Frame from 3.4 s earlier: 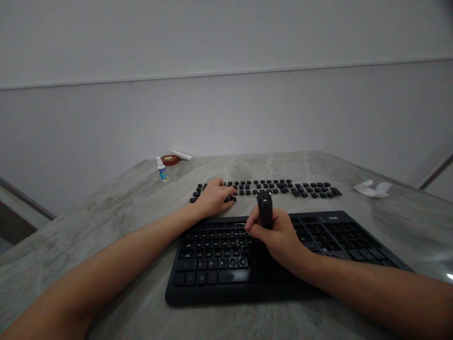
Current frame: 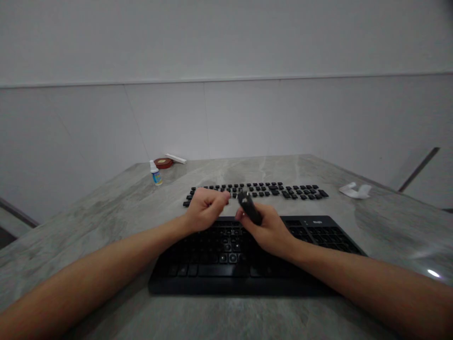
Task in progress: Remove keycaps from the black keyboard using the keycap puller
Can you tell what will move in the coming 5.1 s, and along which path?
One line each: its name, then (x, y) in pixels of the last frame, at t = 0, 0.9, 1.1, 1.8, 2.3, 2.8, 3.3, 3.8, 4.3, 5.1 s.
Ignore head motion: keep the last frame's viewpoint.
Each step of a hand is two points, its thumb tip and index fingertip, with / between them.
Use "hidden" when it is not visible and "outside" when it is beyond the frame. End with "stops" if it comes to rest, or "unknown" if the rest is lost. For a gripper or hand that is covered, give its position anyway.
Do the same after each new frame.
black keycap puller: (250, 209) (233, 236) (233, 238) (234, 246) (235, 244) (235, 232) (235, 227) (234, 228) (231, 243) (226, 257)
left hand: (230, 194)/(214, 216) (228, 247)/(226, 239) (228, 245)/(227, 240) (230, 242)/(232, 243) (233, 241)/(233, 243) (235, 245)/(230, 246) (235, 245)/(232, 238) (229, 249)/(219, 255) (224, 250)/(210, 253) (224, 250)/(211, 254)
right hand: (245, 222)/(238, 223) (237, 244)/(229, 239) (239, 246)/(228, 240) (241, 250)/(231, 249) (242, 250)/(233, 250) (237, 244)/(230, 250) (232, 241)/(234, 251) (237, 242)/(231, 248) (239, 250)/(235, 257) (240, 254)/(231, 259)

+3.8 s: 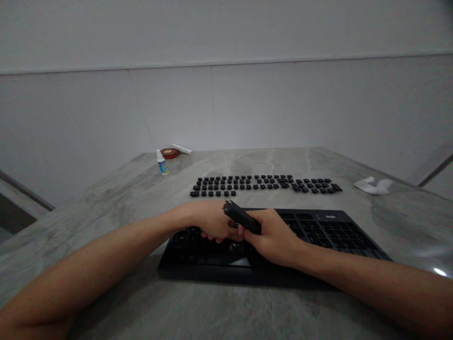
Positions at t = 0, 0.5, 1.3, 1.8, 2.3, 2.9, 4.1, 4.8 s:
black keycap puller: (243, 218) (240, 234) (235, 247) (235, 248) (244, 217) (244, 225) (253, 222) (273, 190)
left hand: (238, 239)/(227, 244) (232, 240)/(218, 242) (233, 239)/(220, 243) (234, 239)/(219, 242) (237, 239)/(229, 245) (233, 241)/(226, 245) (242, 239)/(226, 244) (244, 227)/(227, 222)
right hand: (246, 233)/(240, 238) (249, 240)/(244, 247) (250, 245)/(240, 248) (251, 246)/(244, 251) (247, 231)/(242, 240) (246, 233)/(242, 244) (253, 230)/(249, 240) (260, 208)/(256, 212)

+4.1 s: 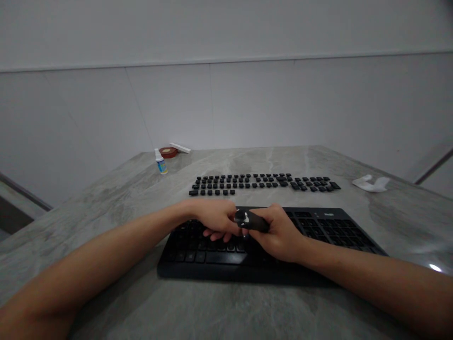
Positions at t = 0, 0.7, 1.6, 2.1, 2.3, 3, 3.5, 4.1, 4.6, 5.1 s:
black keycap puller: (252, 221) (272, 189) (279, 186) (275, 188) (275, 187) (275, 187) stops
black keycap: hidden hidden (239, 207) (238, 203) (238, 202) (238, 200) (240, 199) (239, 199) (239, 197) (239, 194)
left hand: (241, 237)/(225, 242) (242, 226)/(226, 221) (245, 213)/(247, 214) (239, 199)/(240, 199) (240, 200)/(241, 201) (228, 197)/(239, 203) (231, 198)/(243, 199) (229, 199)/(245, 204) (227, 199)/(241, 205) (225, 200)/(243, 188)
right hand: (252, 229)/(248, 239) (259, 207)/(254, 211) (260, 204)/(258, 206) (258, 205)/(254, 209) stops

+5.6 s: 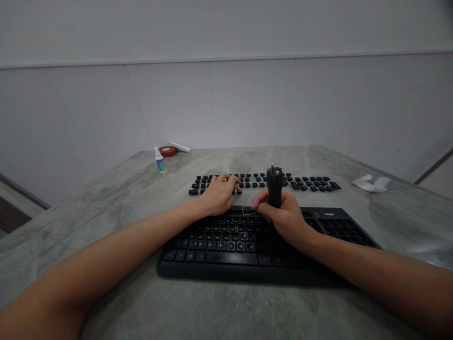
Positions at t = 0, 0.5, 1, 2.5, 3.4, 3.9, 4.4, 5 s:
black keycap puller: (275, 189) (276, 189) (275, 189) (274, 189) (274, 189) (274, 189) (263, 196) (267, 192)
left hand: (224, 198)/(241, 188) (221, 193)/(239, 184) (231, 196)/(243, 194) (228, 197)/(243, 189) (230, 197)/(242, 191) (230, 196)/(243, 183) (229, 195)/(241, 187) (234, 197)/(242, 194)
right hand: (257, 206)/(254, 210) (258, 204)/(255, 209) (257, 204)/(253, 209) (256, 205)/(254, 210) (256, 206)/(253, 210) (257, 205)/(253, 209) (254, 212)/(249, 219) (254, 208)/(251, 213)

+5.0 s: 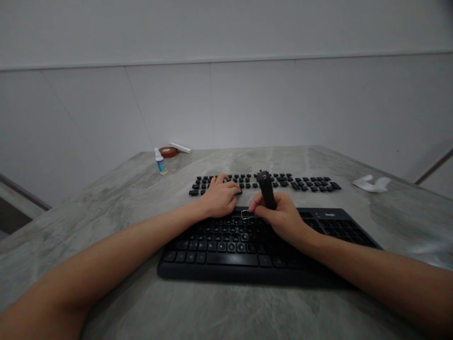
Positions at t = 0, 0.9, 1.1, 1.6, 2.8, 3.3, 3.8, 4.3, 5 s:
black keycap puller: (268, 193) (264, 225) (264, 229) (271, 284) (281, 284) (279, 301) (282, 301) (290, 306) (306, 336)
black keyboard: (268, 244) (268, 244) (268, 244) (268, 244) (268, 244) (270, 254) (268, 256) (274, 236) (277, 245)
left hand: (234, 198)/(242, 195) (241, 256)/(247, 217) (238, 256)/(247, 230) (231, 231)/(228, 240) (229, 229)/(233, 208) (228, 235)/(240, 212) (223, 321)/(232, 216) (225, 269)/(241, 201) (226, 254)/(243, 227)
right hand: (254, 208)/(251, 214) (264, 230)/(251, 227) (267, 236)/(256, 233) (269, 250)/(250, 248) (273, 251)/(264, 253) (269, 265)/(266, 268) (270, 268)/(267, 269) (272, 265)/(270, 264) (280, 297)/(283, 295)

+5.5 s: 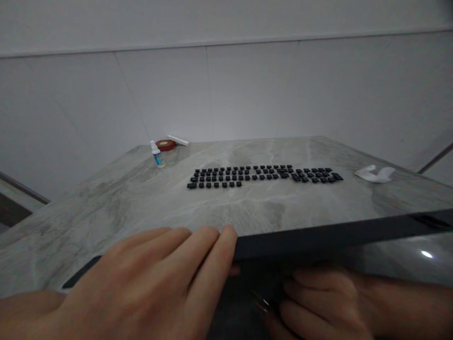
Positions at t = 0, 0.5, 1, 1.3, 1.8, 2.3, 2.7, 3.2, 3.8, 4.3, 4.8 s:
black keycap puller: (273, 312) (265, 286) (290, 322) (291, 297) (294, 280) (269, 277) (296, 262) (296, 272) (284, 276) (276, 285) (274, 288)
black keyboard: (280, 258) (284, 229) (275, 256) (276, 255) (263, 246) (265, 239) stops
left hand: (213, 272)/(238, 243) (220, 227)/(221, 220) (227, 212)/(226, 216) (237, 325)/(244, 221) (220, 309)/(249, 220) (237, 236)/(245, 237) (236, 236)/(236, 242) (233, 238)/(237, 241) (235, 231)/(237, 233) (236, 229)/(237, 233) (234, 234)/(236, 240)
right hand: (266, 317)/(275, 319) (265, 304)/(262, 299) (261, 292)/(250, 287) (262, 268)/(253, 265) (255, 257)/(258, 246) (251, 243)/(250, 241) (255, 243)/(251, 240) (261, 241)/(252, 244) (255, 240)/(246, 241) (253, 247)/(245, 248) (253, 251)/(247, 252)

